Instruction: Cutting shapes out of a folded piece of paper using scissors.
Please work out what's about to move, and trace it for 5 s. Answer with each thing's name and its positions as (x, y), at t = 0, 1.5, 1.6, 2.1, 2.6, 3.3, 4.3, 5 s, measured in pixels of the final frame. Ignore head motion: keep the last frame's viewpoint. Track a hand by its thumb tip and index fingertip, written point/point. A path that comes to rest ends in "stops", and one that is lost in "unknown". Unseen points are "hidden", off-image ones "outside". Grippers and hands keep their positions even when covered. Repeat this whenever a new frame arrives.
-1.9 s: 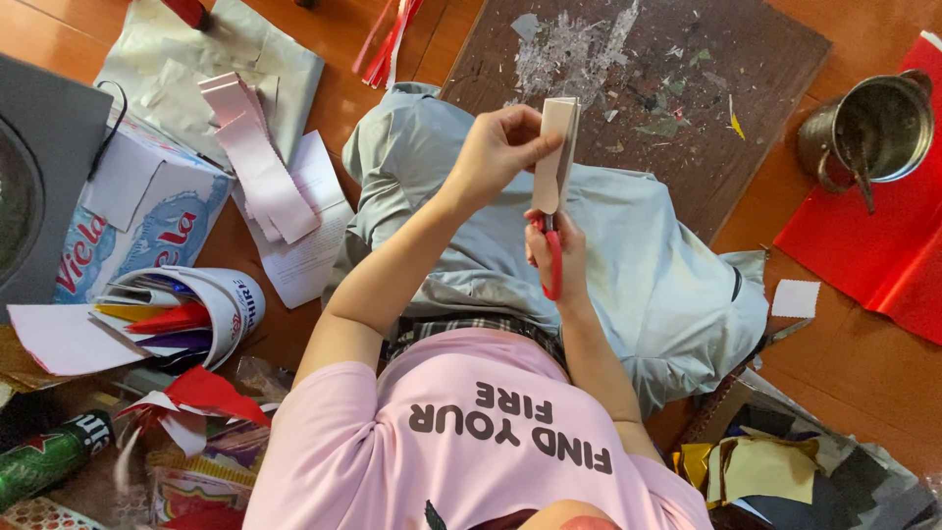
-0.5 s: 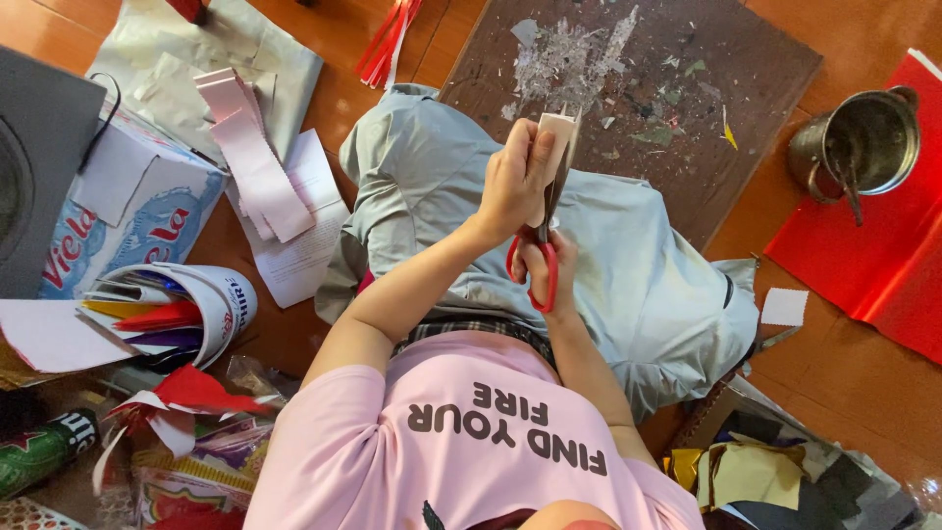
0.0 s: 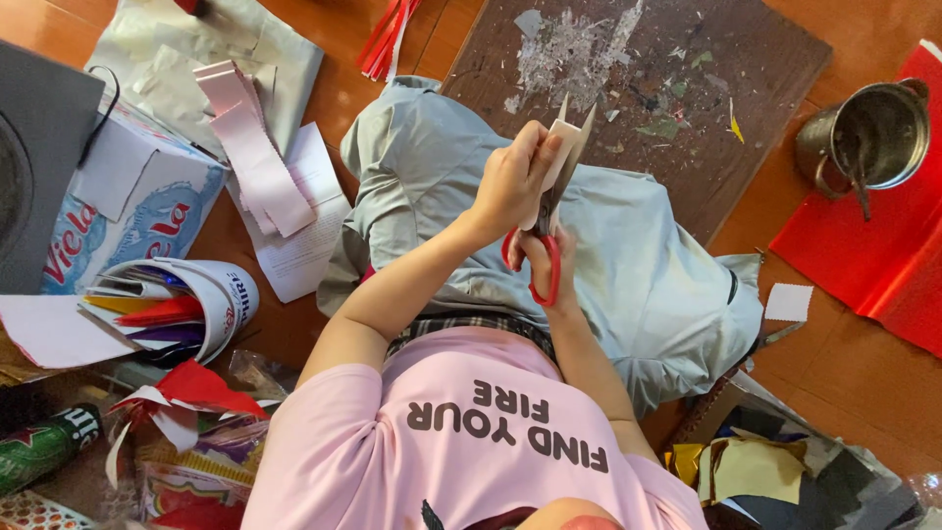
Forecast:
red-handled scissors: (545, 218) (562, 214) (562, 215) (567, 210) (561, 211) (558, 257) (541, 235) (546, 246)
folded pale pink paper: (553, 165) (543, 204) (545, 205) (558, 209) (554, 204) (483, 119) (508, 215) (500, 225)
layered paper offcut: hidden (573, 220) (573, 219) (578, 235) (573, 231) (478, 161) hidden hidden
left hand: (557, 139)/(545, 151) (562, 164)/(550, 171) (564, 164)/(553, 170) (561, 169)/(554, 176) (557, 166)/(552, 172) (485, 89)/(482, 91) (523, 204)/(520, 208) (530, 216)/(531, 216)
right hand: (523, 232)/(519, 225) (538, 231)/(539, 226) (538, 230)/(540, 225) (543, 216)/(538, 219) (558, 213)/(540, 209) (543, 276)/(537, 272) (525, 252)/(525, 251) (535, 268)/(532, 267)

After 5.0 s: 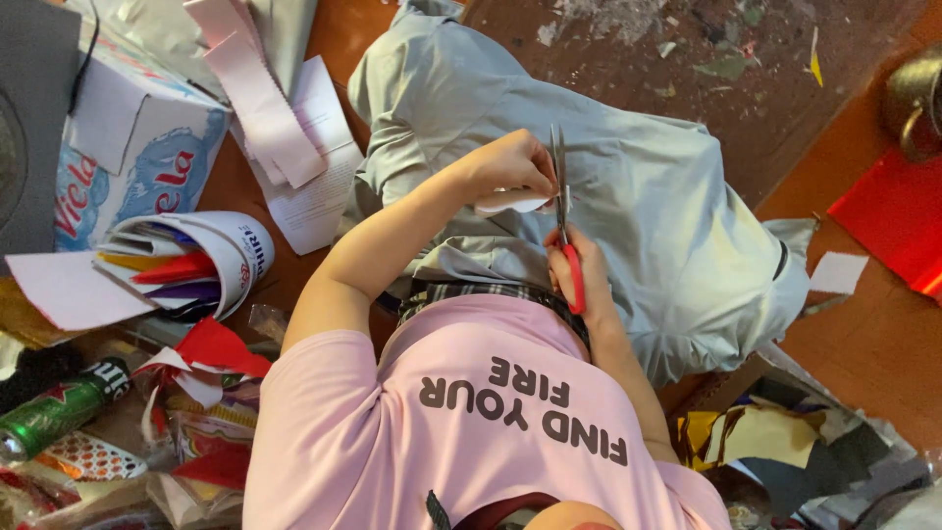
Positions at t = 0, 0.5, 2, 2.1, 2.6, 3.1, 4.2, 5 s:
red-handled scissors: (564, 231) (684, 127) (826, 127) (826, 127) (826, 127) (826, 127) (736, 23) (755, 4)
folded pale pink paper: (515, 202) (522, 210) (545, 154) (548, 169) (565, 171) (584, 159) (611, 97) (607, 12)
layered paper offcut: hidden (563, 172) (610, 96) (621, 92) (609, 122) (626, 127) (879, 153) (879, 153)
left hand: (548, 193)/(549, 193) (538, 227)/(535, 231) (568, 119)/(567, 134) (576, 134)/(570, 153) (584, 176)/(574, 192) (576, 159)/(565, 183) (614, 87)/(613, 98) (601, 2)/(608, 0)
right hand: (551, 249)/(547, 247) (648, 143)/(665, 135) (594, 126)/(590, 114) (600, 114)/(589, 119) (583, 136)/(580, 127) (607, 134)/(609, 130) (673, 72)/(701, 35) (638, 98)/(633, 79)

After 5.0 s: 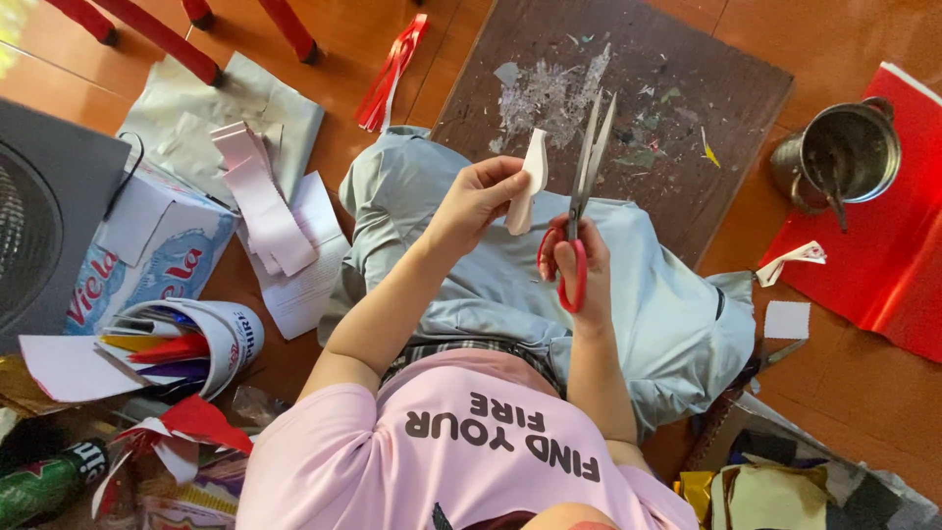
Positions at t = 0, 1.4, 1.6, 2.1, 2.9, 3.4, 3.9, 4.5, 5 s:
red-handled scissors: (575, 212) (603, 192) stops
folded pale pink paper: (528, 181) (549, 189) (551, 189) (557, 195) (548, 203) (552, 204) stops
left hand: (522, 176)/(529, 172) (545, 204)/(556, 182) (546, 202)/(557, 180) (548, 208)/(563, 182) (549, 216)/(555, 190) (547, 228)/(552, 192) stops
right hand: (557, 241)/(554, 225) (551, 216)/(555, 198) (552, 215)/(558, 196) (556, 210)/(560, 204) (558, 212)/(548, 209) (555, 218)/(548, 212) stops

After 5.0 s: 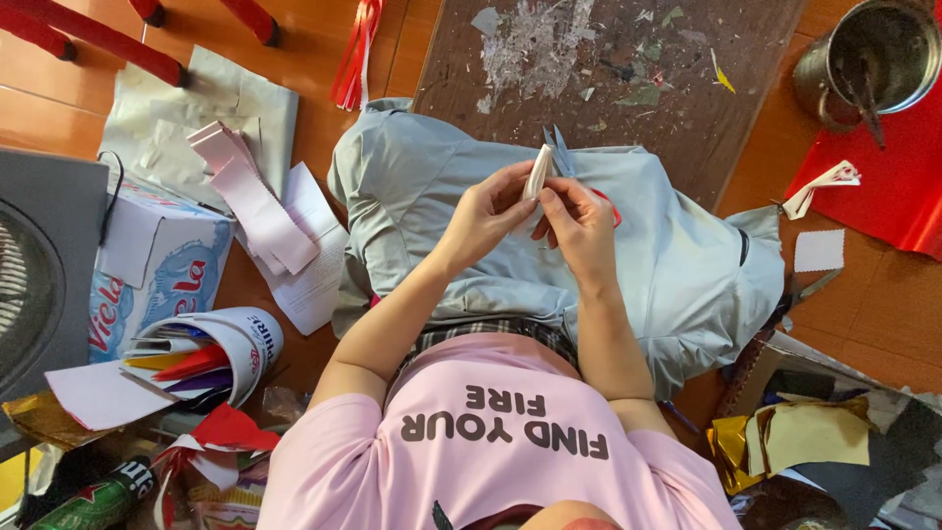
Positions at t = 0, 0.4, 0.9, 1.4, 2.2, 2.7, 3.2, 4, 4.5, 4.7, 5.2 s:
folded pale pink paper: (537, 177) (538, 179) (534, 190) (535, 185) (518, 197) (524, 205) (511, 186) (544, 203) (548, 207) (552, 205) (608, 186)
pale pink paper cutout: hidden hidden hidden hidden hidden hidden (556, 196) (640, 151) stops
left hand: (531, 201)/(537, 167) (531, 202)/(537, 168) (532, 206)/(537, 176) (529, 203)/(532, 174) (525, 196)/(525, 182) (537, 208)/(528, 183) (507, 186)/(516, 184) (538, 198)/(545, 204) (539, 209)/(540, 213) (540, 210)/(540, 215) (503, 217)/(500, 218)
right hand: (544, 190)/(537, 187) (548, 187)/(537, 184) (543, 192)/(537, 189) (539, 195)/(533, 200) (528, 210)/(522, 200) (539, 189)/(542, 180) (576, 185)/(577, 182) (550, 185)/(553, 192) (566, 182)/(557, 183) (554, 190)/(557, 198) (627, 165)/(629, 176)

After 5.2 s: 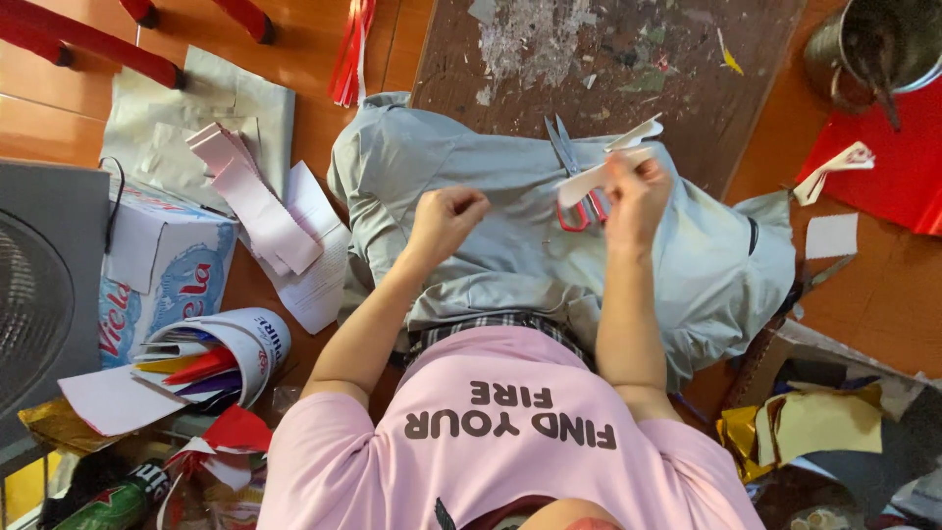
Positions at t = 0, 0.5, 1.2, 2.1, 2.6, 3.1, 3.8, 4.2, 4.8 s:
red-handled scissors: (574, 174) (574, 174) (563, 179) (518, 194) (520, 180) (510, 196) (495, 206) (495, 210) (500, 214)
folded pale pink paper: (598, 177) (504, 183) (476, 170) (473, 176) (478, 174) (477, 169) (464, 159) (460, 151) (459, 152)
left hand: (493, 211)/(490, 212) (498, 183)/(501, 185) (475, 161)/(485, 155) (474, 166)/(479, 163) (480, 168)/(485, 165) (476, 160)/(482, 158) (462, 148)/(470, 145) (459, 145)/(464, 141) (458, 146)/(463, 142)
right hand: (615, 154)/(619, 165) (612, 163)/(616, 168) (571, 194)/(587, 166) (516, 218)/(523, 183) (519, 213)/(524, 179) (515, 214)/(514, 195) (517, 220)/(504, 188) (512, 226)/(505, 196) (510, 229)/(506, 204)

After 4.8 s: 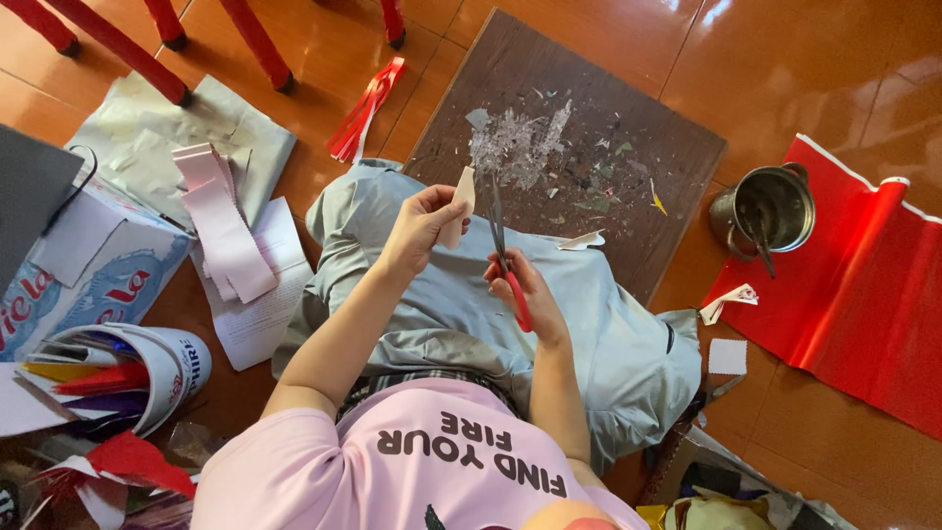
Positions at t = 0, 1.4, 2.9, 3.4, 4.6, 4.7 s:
folded pale pink paper: (459, 206) (482, 216) (475, 208) (473, 198) (492, 227) (492, 227)
left hand: (461, 201)/(464, 199) (489, 213)/(489, 207) (482, 206)/(479, 194) (479, 198)/(478, 189) (497, 224)/(496, 209) (496, 226)/(496, 210)

